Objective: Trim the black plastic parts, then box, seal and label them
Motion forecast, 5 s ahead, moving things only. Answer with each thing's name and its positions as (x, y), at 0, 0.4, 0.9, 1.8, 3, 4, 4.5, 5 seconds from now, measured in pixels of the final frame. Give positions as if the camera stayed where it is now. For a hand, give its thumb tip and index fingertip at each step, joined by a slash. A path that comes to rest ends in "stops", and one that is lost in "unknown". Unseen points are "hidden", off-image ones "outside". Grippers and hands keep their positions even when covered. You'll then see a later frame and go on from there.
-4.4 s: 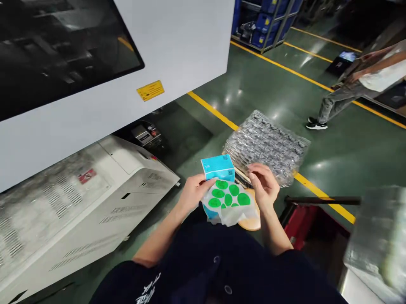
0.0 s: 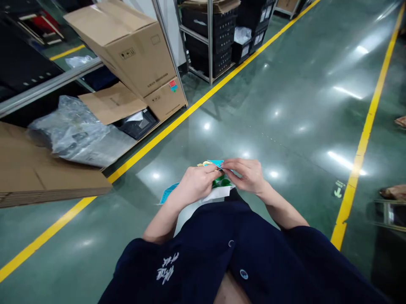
sheet of green round stickers: (219, 186) (225, 109) (189, 67) (165, 29) (164, 31) (163, 65) (157, 62) (156, 63)
strip of blue labels: (170, 193) (190, 108) (179, 55) (159, 30) (165, 40) (151, 72) (143, 63) (143, 64)
blue rectangular label: (217, 164) (216, 78) (189, 39) (152, 3) (149, 9) (152, 39) (150, 40) (150, 41)
left hand: (208, 173)/(220, 175) (208, 100)/(219, 101) (175, 65)/(184, 64) (156, 19)/(157, 27) (151, 27)/(154, 33) (158, 60)/(155, 56) (153, 58)/(149, 53) (152, 58)/(147, 54)
right hand: (225, 168)/(221, 170) (219, 86)/(219, 88) (194, 28)/(195, 35) (165, 35)/(160, 33) (153, 14)/(155, 16) (154, 36)/(157, 40) stops

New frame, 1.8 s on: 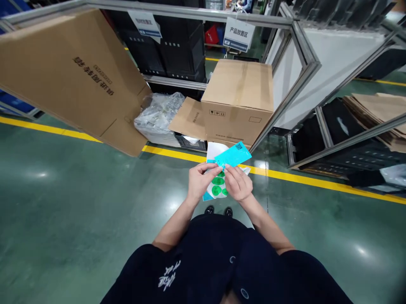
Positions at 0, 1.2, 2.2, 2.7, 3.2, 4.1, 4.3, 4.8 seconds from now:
sheet of green round stickers: (219, 184) (220, 181) (237, 148) (238, 138) stops
strip of blue labels: (211, 179) (202, 196) (216, 146) (225, 131) stops
blue rectangular label: (233, 155) (218, 161) (254, 123) (253, 120) stops
left hand: (221, 168)/(219, 168) (208, 166)/(208, 171) (239, 139)/(243, 133) (240, 131)/(243, 124) (240, 130)/(242, 123) stops
right hand: (223, 179)/(219, 173) (231, 156)/(233, 155) (258, 122)/(259, 126) (257, 121)/(258, 123) stops

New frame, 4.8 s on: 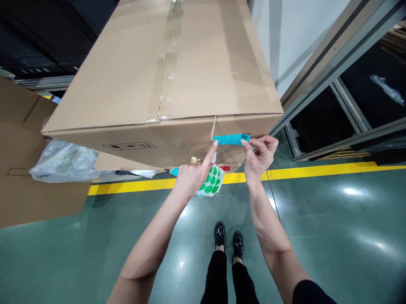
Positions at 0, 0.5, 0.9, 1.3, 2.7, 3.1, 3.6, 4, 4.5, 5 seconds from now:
sheet of green round stickers: (211, 182) (211, 182) (217, 200) (216, 234) outside outside (234, 282) (230, 292) (232, 280) (211, 230)
strip of blue labels: (176, 171) (187, 175) (197, 179) (190, 218) (192, 277) (205, 284) (205, 253) outside outside (198, 293)
green round sticker: hidden hidden (208, 186) (206, 220) (219, 284) (226, 283) (246, 247) (223, 251) (224, 251) (228, 152)
left hand: (209, 164)/(209, 145) (208, 163)/(208, 145) (204, 176)/(199, 161) (196, 217)/(193, 200) (219, 303)/(224, 274) (222, 289)/(220, 263) (216, 281)/(227, 278) (223, 276)/(224, 268) (218, 262)/(223, 260) (200, 224)/(203, 222)
right hand: (244, 140)/(247, 142) (244, 141)/(253, 144) (255, 159)/(254, 155) (230, 235)/(242, 202) (225, 294)/(219, 294) (231, 284)/(221, 287) (251, 258)/(246, 260) (227, 271)/(218, 267) (231, 252)/(232, 251) (233, 152)/(235, 154)

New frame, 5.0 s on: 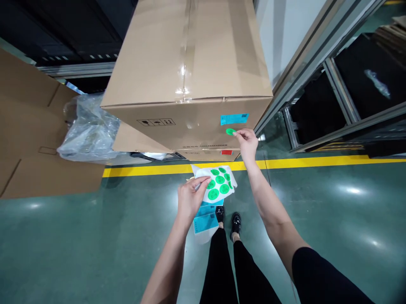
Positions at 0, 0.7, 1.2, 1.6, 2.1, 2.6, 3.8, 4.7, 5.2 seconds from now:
sheet of green round stickers: (216, 183) (214, 182) (214, 181) (212, 182) (211, 184) (202, 191) hidden hidden hidden
strip of blue labels: (207, 218) (201, 211) (205, 201) (208, 199) (198, 219) (195, 224) hidden hidden hidden
left hand: (208, 179)/(210, 178) (207, 178)/(209, 178) (206, 177)/(209, 177) (205, 177)/(208, 178) (203, 179)/(206, 180) (190, 186)/(193, 185) unknown
right hand: (234, 131)/(235, 134) (235, 128)/(236, 128) (236, 125)/(236, 128) (237, 125)/(242, 127) (226, 132)/(222, 130) (238, 126)/(236, 123) unknown

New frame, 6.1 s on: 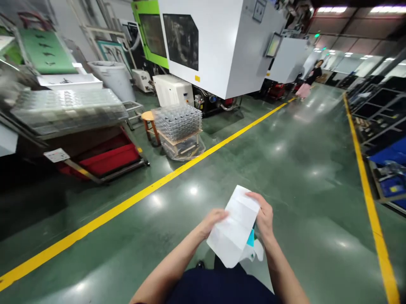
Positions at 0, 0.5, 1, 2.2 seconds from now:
sheet of green round stickers: (252, 251) (227, 131) (220, 119) (250, 97)
strip of blue labels: (233, 225) (219, 140) (212, 121) (247, 96)
left hand: (230, 209)/(232, 222) (217, 139)/(217, 139) unknown
right hand: (252, 202)/(245, 195) (229, 133)/(220, 138) (212, 123)/(211, 123) (247, 98)/(247, 99)

